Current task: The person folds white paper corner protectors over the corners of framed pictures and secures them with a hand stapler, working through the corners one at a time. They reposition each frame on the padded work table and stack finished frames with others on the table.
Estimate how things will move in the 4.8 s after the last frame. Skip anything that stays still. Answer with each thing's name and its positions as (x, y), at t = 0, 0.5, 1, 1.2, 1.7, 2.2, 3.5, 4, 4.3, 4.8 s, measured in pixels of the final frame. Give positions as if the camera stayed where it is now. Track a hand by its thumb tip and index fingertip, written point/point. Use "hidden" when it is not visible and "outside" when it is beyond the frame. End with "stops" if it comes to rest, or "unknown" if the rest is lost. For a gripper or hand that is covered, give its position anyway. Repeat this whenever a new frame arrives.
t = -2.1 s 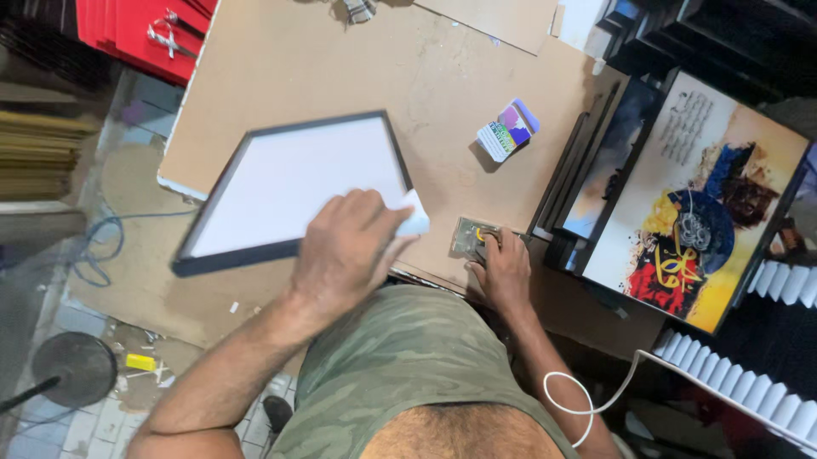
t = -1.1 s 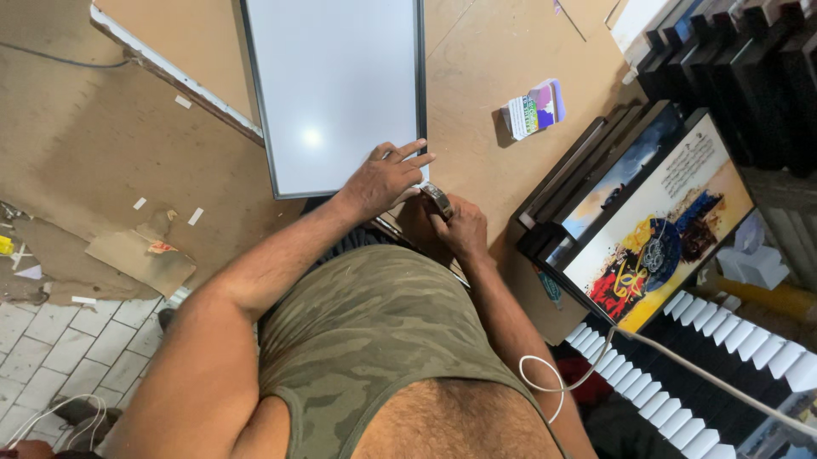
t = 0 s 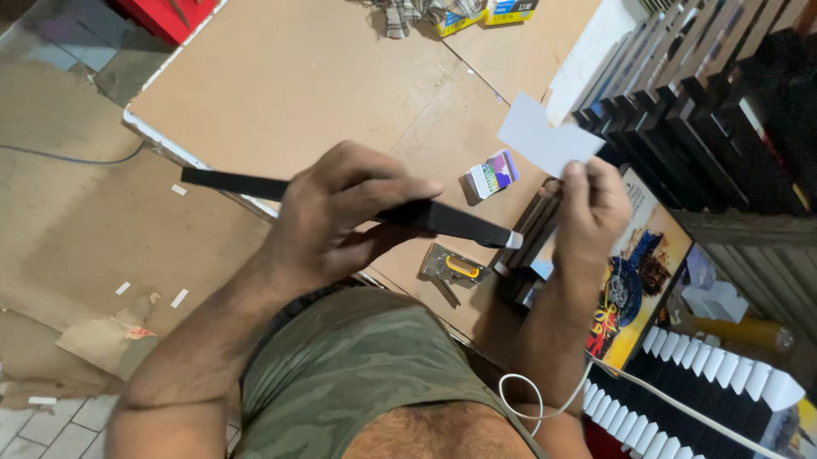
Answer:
black-framed pink roses picture: (364, 210) (332, 185) (349, 204) (365, 208) (315, 162) (310, 166) (322, 167) (327, 196) (320, 189) (294, 191)
metal stapler with yellow handle: (453, 270) (453, 270) (453, 270) (453, 270) (453, 265) (432, 268) (451, 263) stops
white paper corner protector: (514, 240) hidden hidden hidden (424, 125) (405, 117) (412, 114) hidden hidden hidden
white paper corner protector: (546, 135) (483, 190) (481, 229) (472, 252) (425, 228) (405, 230) (429, 224) (477, 228) hidden hidden
white paper corner protector: hidden hidden hidden hidden hidden hidden hidden (509, 129) (431, 184) (397, 184)
left hand: (422, 236)/(435, 187) (461, 200)/(456, 140) (459, 252)/(460, 215) (457, 276)/(493, 212) (422, 251)/(423, 231) (396, 248)/(401, 230) (221, 240)/(233, 223) (361, 203)/(368, 145) (397, 202)/(403, 140) (390, 207)/(380, 178)
right hand: (571, 166)/(566, 164) (507, 197)/(517, 184) (489, 217)/(489, 212) (485, 228)/(472, 229) (431, 287)/(451, 262) (431, 284)/(442, 277) (474, 177)/(487, 172) (535, 167)/(531, 164) (450, 209)/(484, 186) (424, 224)/(449, 210)

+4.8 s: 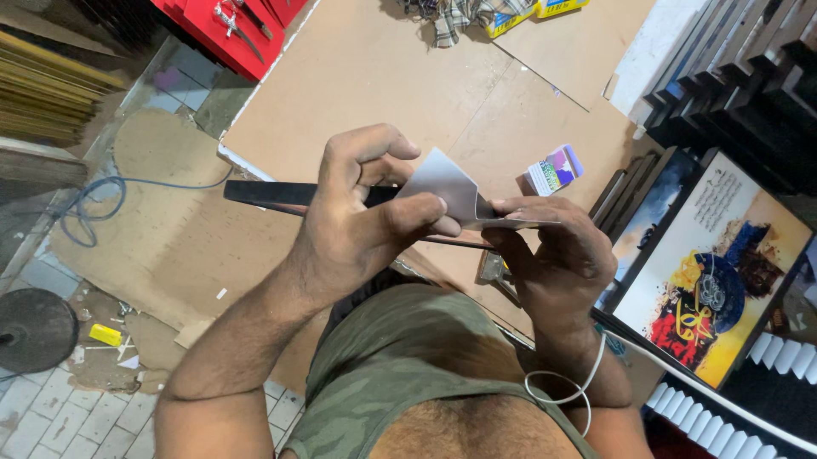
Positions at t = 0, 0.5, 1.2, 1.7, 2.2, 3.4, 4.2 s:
black-framed pink roses picture: (364, 213) (378, 252) (371, 166) (368, 164) (370, 165) (418, 212) (422, 223)
metal stapler with yellow handle: (493, 270) (498, 271) (501, 272) (463, 256) (471, 261) (514, 278) (514, 278)
white paper corner protector: hidden hidden (303, 93) (298, 103) (300, 98) (282, 192) (296, 194)
white paper corner protector: (457, 198) (462, 270) (451, 234) (449, 233) (448, 236) hidden hidden
white paper corner protector: hidden hidden hidden hidden hidden (606, 197) (547, 225)
left hand: (451, 220)/(440, 197) (455, 297)/(473, 235) (456, 249)/(452, 240) (448, 248)/(449, 236) (443, 254)/(448, 232) (515, 230)/(515, 168) (521, 249)/(517, 219)
right hand: (485, 233)/(509, 219) (463, 245)/(449, 259) (496, 293)/(511, 275) (456, 265)/(473, 263) (451, 261)/(478, 264) (637, 214)/(642, 209) (547, 229)/(557, 211)

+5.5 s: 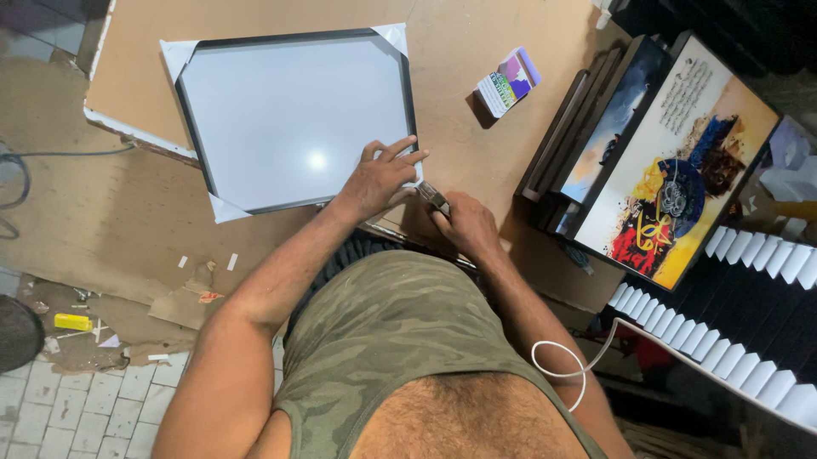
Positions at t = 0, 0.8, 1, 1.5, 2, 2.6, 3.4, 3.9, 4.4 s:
black-framed pink roses picture: (300, 121) (300, 121) (301, 121) (620, 248) outside outside outside outside outside
black-framed calligraphy picture: (674, 163) (674, 163) (674, 163) (674, 163) (670, 170) (659, 146) (657, 155) (669, 174) (468, 260)
metal stapler with yellow handle: (434, 200) (430, 196) (467, 209) (448, 193) (430, 179) stops
white paper corner protector: (226, 210) (246, 220) (276, 238) (756, 347) outside outside outside outside hidden
white paper corner protector: (176, 56) (178, 56) (185, 56) (562, 171) outside outside outside outside outside
white paper corner protector: (393, 37) (396, 37) (401, 41) (594, 245) (756, 416) (761, 389) (728, 365) (752, 376) (752, 376)
white paper corner protector: (416, 176) (435, 181) (458, 202) outside outside outside outside outside hidden
left hand: (420, 194)/(417, 180) (422, 197)/(423, 176) (389, 204)/(381, 190) (806, 378)/outside (606, 229)/(592, 206) (578, 220)/(552, 197) (587, 225)/(572, 213) (625, 227)/(607, 215) (367, 292)/(337, 273)
right hand: (431, 210)/(439, 206) (425, 201)/(443, 204) (467, 233)/(493, 209) (775, 412)/(792, 374) outside outside outside (747, 439)/(736, 424) (616, 287)/(617, 290)

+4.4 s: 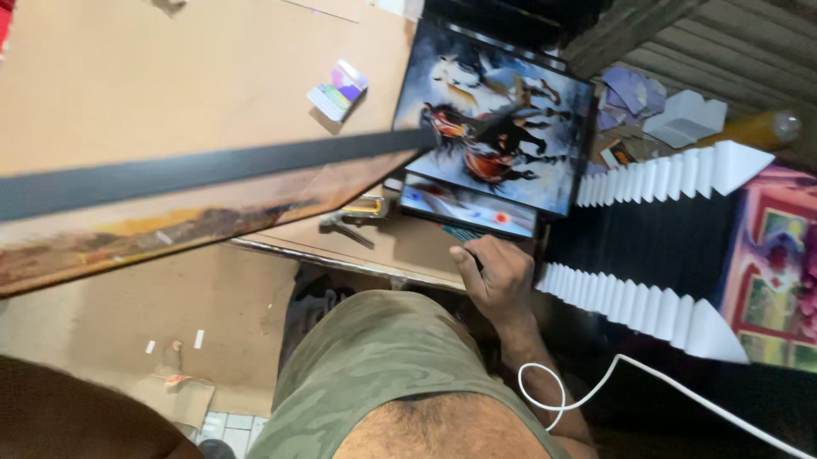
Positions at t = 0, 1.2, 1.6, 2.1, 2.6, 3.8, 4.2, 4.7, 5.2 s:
black-framed calligraphy picture: (192, 210) outside outside outside outside (81, 116) (78, 111) outside outside
metal stapler with yellow handle: (355, 214) (355, 214) (355, 214) hidden hidden (234, 185) (234, 179) (243, 179) (243, 179)
white paper corner protector: hidden (37, 23) outside outside outside (196, 162) (191, 161) (125, 107) outside
left hand: (27, 233)/outside outside outside outside outside (203, 178)/(196, 163) (174, 195)/(158, 162) outside outside
right hand: (455, 245)/(468, 251) (53, 45)/(58, 20) (29, 83)/(2, 37) (14, 108)/outside (48, 78)/(82, 106) (219, 191)/(236, 188) (221, 188)/(251, 182) (266, 77)/(272, 69) (263, 50)/(270, 57)

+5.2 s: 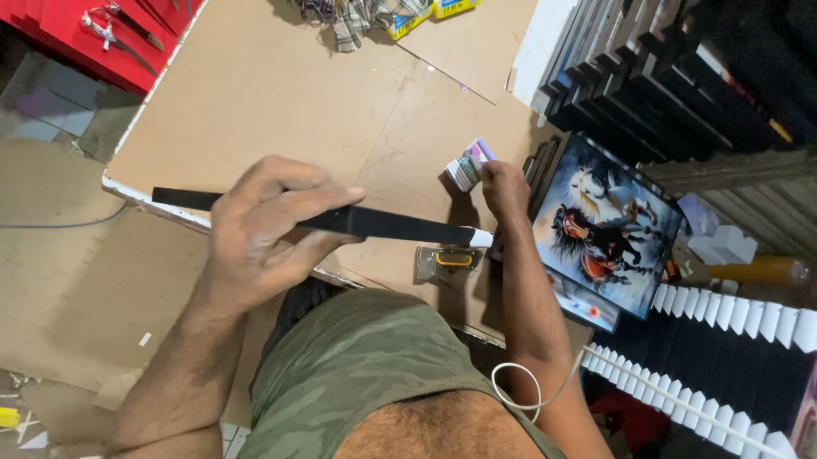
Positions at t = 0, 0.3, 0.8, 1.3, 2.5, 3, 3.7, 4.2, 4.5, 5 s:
black-framed calligraphy picture: (325, 219) (311, 198) (307, 204) (330, 218) (293, 182) (286, 185) (322, 233) (299, 236) (292, 235) (316, 238)
metal stapler with yellow handle: (448, 264) (448, 264) (448, 264) (448, 264) (410, 248) (406, 248) (453, 283) stops
white paper corner protector: (481, 238) (473, 226) hidden hidden (375, 120) (368, 119) (373, 173) hidden hidden hidden
white paper corner protector: hidden (553, 136) (450, 190) (439, 234) (394, 228) (386, 230) (469, 200) (454, 245) hidden hidden
white paper corner protector: hidden hidden hidden hidden hidden hidden hidden (474, 189) (393, 210) (401, 228)
left hand: (357, 236)/(352, 190) (410, 219)/(413, 152) (415, 201)/(384, 158) (434, 256)/(436, 206) (397, 245)/(398, 230) (377, 254)/(384, 226) (267, 312)/(277, 279) (385, 251)/(366, 181) (376, 233)/(347, 170) (376, 251)/(378, 223)
right hand: (484, 156)/(484, 161) (554, 177)/(552, 170) (461, 206)/(477, 188) (455, 205)/(447, 223) (406, 262)/(418, 258) (396, 257)/(417, 260) (478, 175)/(479, 173) (489, 217)/(496, 203) (423, 223)/(443, 203) (420, 243)/(433, 213)

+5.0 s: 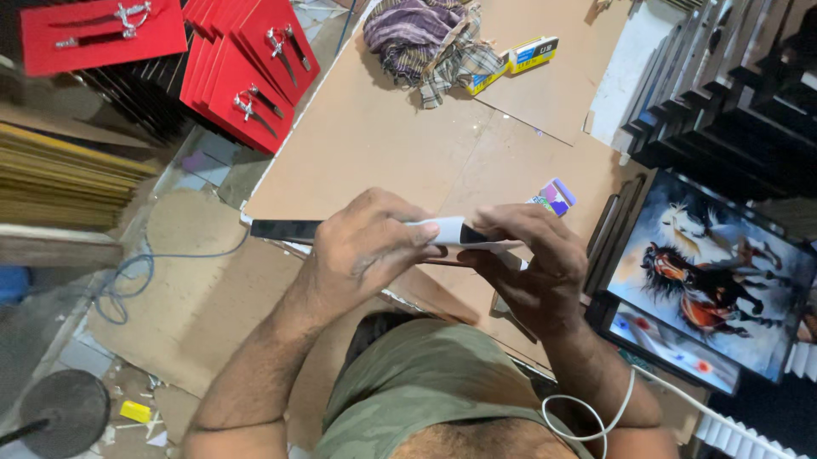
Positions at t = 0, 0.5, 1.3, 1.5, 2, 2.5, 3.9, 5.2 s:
black-framed calligraphy picture: (383, 242) (420, 237) (380, 203) (379, 205) (382, 205) (409, 242) (412, 261) (392, 220)
metal stapler with yellow handle: (502, 303) (496, 297) (491, 290) (473, 284) (500, 291) (529, 297) (529, 297) (505, 292)
white paper corner protector: hidden hidden (320, 152) (318, 158) (320, 150) (308, 180) (300, 250) (334, 278)
white paper corner protector: hidden hidden hidden hidden (421, 127) (426, 183) hidden (326, 175)
white paper corner protector: (453, 233) (471, 229) (455, 261) (454, 258) (456, 265) (537, 274) hidden (466, 167)
white paper corner protector: hidden hidden hidden hidden hidden hidden (530, 255) (480, 265)
left hand: (431, 252)/(431, 223) (461, 237)/(480, 197) (457, 280)/(457, 265) (458, 275)/(456, 263) (413, 293)/(408, 269) (359, 314)/(377, 293) (496, 275)/(491, 249) (481, 280)/(480, 264)
right hand: (472, 250)/(483, 222) (506, 226)/(504, 233) (485, 298)/(497, 294) (468, 290)/(481, 286) (484, 285)/(512, 283) (554, 212)/(552, 209) (536, 261)/(545, 243) (496, 301)/(502, 297)

